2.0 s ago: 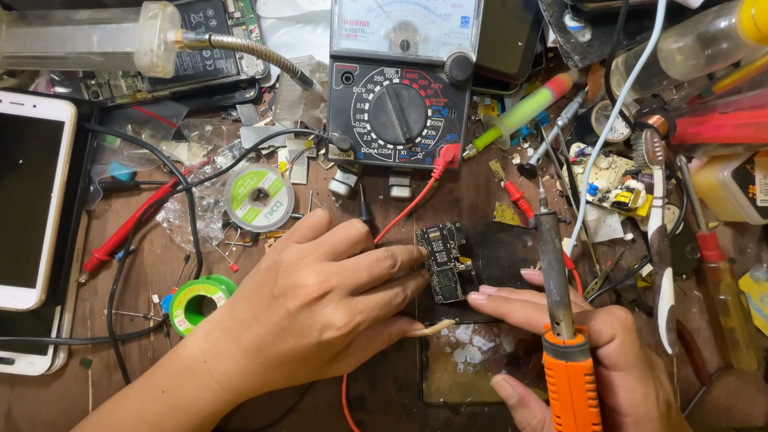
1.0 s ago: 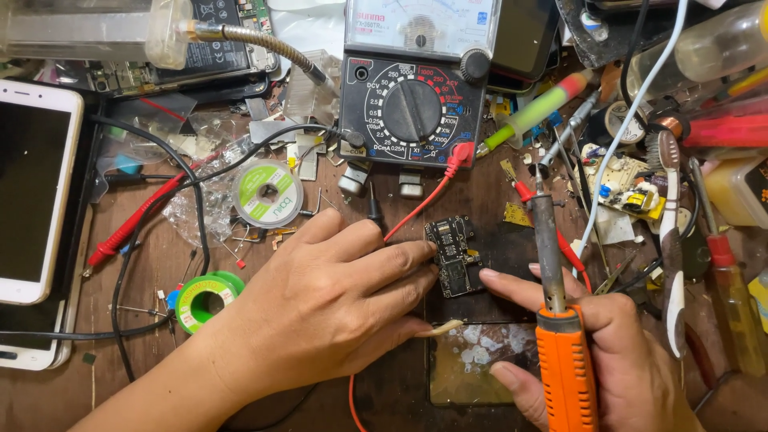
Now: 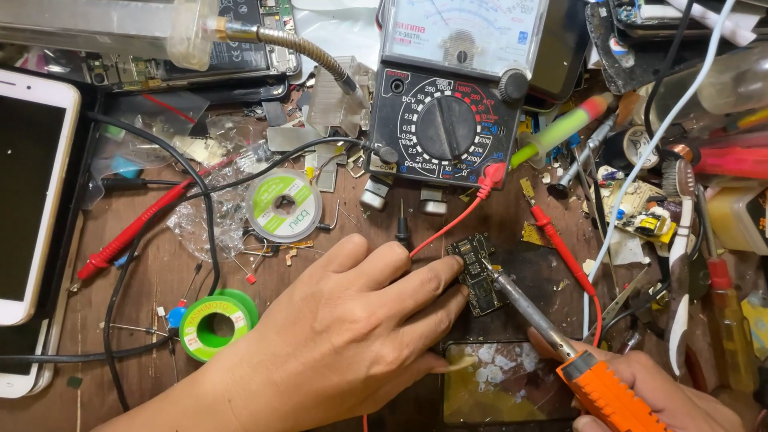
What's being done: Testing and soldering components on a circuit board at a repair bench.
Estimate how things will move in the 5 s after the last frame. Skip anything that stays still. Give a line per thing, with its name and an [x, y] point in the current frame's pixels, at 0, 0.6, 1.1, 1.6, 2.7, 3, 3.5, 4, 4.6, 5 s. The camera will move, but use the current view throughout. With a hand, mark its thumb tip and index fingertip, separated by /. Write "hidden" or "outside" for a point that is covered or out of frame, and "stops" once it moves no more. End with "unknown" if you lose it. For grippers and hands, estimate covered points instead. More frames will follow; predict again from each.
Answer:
orange-handled soldering iron: [578, 367] [554, 357] stops
right hand: [578, 419]/[561, 354] [563, 392]/[556, 346] [562, 391]/[558, 354] [561, 388]/[557, 368] [562, 382]/[558, 366] [560, 386]/[552, 355] [556, 388]/[552, 354] [556, 392]/[552, 356] [553, 389]/[557, 370] [557, 391]/[549, 353]

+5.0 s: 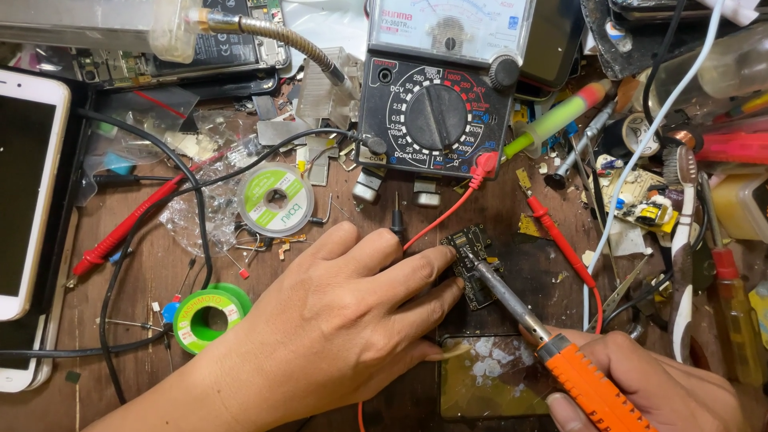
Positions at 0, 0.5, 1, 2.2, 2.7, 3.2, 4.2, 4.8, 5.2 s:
right hand: [560, 385]/[552, 346] [556, 383]/[557, 362] [559, 385]/[563, 369] [556, 381]/[553, 353] [556, 385]/[560, 367] [560, 387]/[547, 351] [560, 383]/[551, 356] [556, 385]/[561, 367] [559, 379]/[561, 365]

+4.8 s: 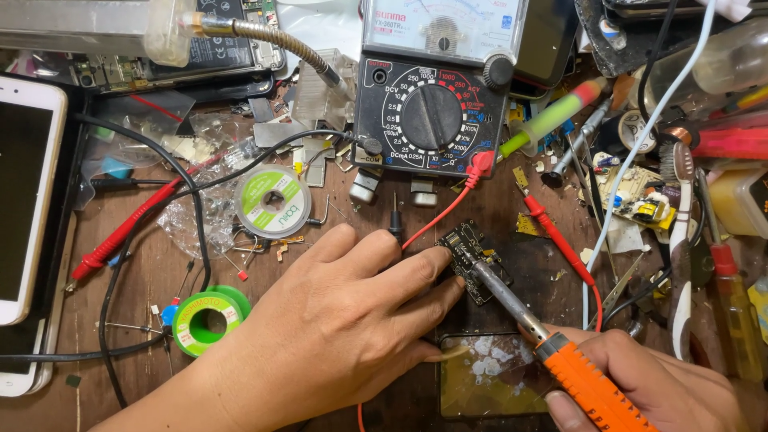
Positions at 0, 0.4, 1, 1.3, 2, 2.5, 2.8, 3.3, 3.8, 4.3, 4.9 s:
right hand: [555, 383]/[560, 365] [558, 377]/[560, 363] [558, 379]/[555, 361] [556, 382]/[549, 356] [555, 378]/[557, 362] [554, 380]/[557, 365] [553, 380]/[559, 364] [556, 377]/[561, 362] [562, 378]/[548, 340] [545, 378]/[566, 382] [555, 383]/[559, 359]

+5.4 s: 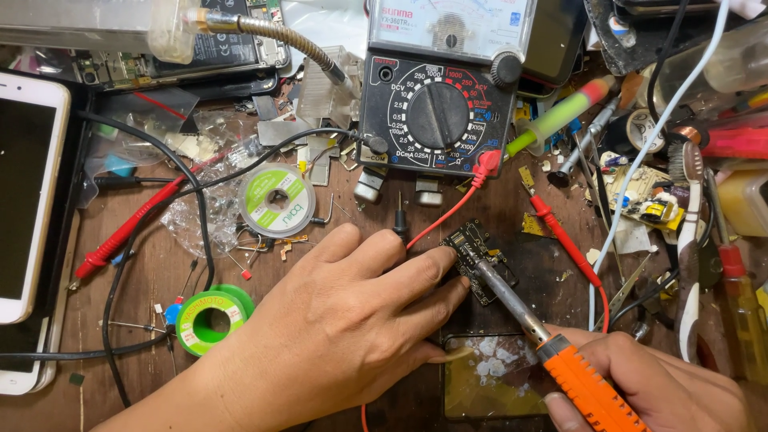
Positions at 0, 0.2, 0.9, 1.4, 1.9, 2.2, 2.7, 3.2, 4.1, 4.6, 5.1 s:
right hand: [550, 382]/[568, 385] [557, 383]/[565, 373] [553, 382]/[573, 389] [553, 383]/[572, 389] [559, 384]/[562, 364] [555, 384]/[566, 384] [570, 386]/[563, 349] [564, 392]/[563, 350] [555, 385]/[566, 358] [555, 385]/[575, 379] [553, 388]/[576, 382]

